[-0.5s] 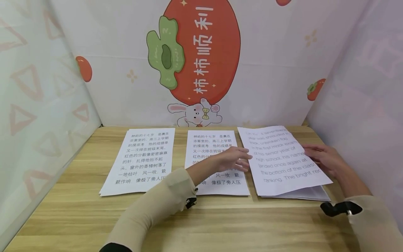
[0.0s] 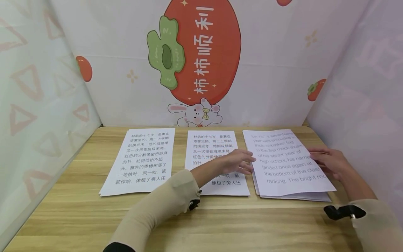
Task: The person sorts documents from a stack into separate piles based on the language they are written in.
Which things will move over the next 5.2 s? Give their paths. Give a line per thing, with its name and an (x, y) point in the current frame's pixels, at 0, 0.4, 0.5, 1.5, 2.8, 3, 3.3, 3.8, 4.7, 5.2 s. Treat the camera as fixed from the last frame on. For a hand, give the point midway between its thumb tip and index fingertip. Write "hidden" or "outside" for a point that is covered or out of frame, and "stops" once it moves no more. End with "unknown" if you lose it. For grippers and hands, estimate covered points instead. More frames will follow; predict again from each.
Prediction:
left hand: (255, 159) (252, 158) (250, 157) (211, 149) (180, 150) (180, 151) (180, 151) (179, 151) (182, 152) (185, 151)

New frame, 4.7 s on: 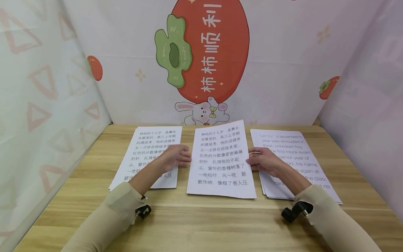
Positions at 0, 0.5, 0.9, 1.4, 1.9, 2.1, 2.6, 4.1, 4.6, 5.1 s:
white sheet with Chinese text: (220, 159) (222, 158) (221, 160) (220, 162) (215, 161) (212, 158) (203, 153) (166, 152) (156, 152) (152, 154)
left hand: (189, 150) (191, 149) (192, 152) (191, 152) (185, 152) (183, 150) (174, 147) (138, 144) (129, 146) (124, 148)
right hand: (246, 157) (248, 157) (247, 157) (247, 158) (243, 157) (240, 155) (232, 150) (195, 150) (185, 149) (180, 152)

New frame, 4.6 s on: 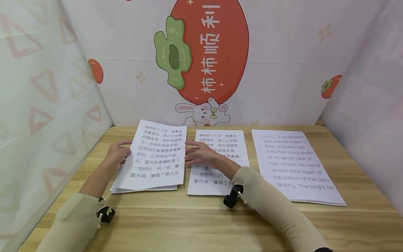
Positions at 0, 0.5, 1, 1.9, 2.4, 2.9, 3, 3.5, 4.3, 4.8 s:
left hand: (130, 148) (125, 149) (122, 148) (152, 144) (169, 147) (179, 152) (180, 151) (183, 150) stops
right hand: (186, 151) (180, 153) (182, 151) (212, 151) (231, 152) (242, 151) (245, 152) (253, 152) (256, 154) (252, 154)

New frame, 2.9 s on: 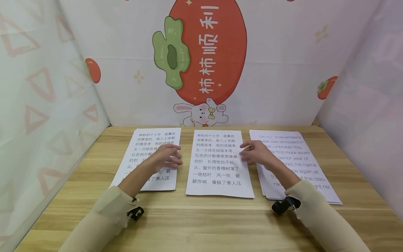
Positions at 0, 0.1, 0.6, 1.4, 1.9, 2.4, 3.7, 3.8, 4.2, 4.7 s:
left hand: (178, 152) (179, 151) (181, 150) (183, 151) (184, 150) (186, 149) (188, 151) (191, 154) (191, 155) (186, 152)
right hand: (240, 151) (243, 152) (251, 152) (253, 153) (250, 154) (246, 155) (245, 156) (244, 156) (248, 152) (241, 155)

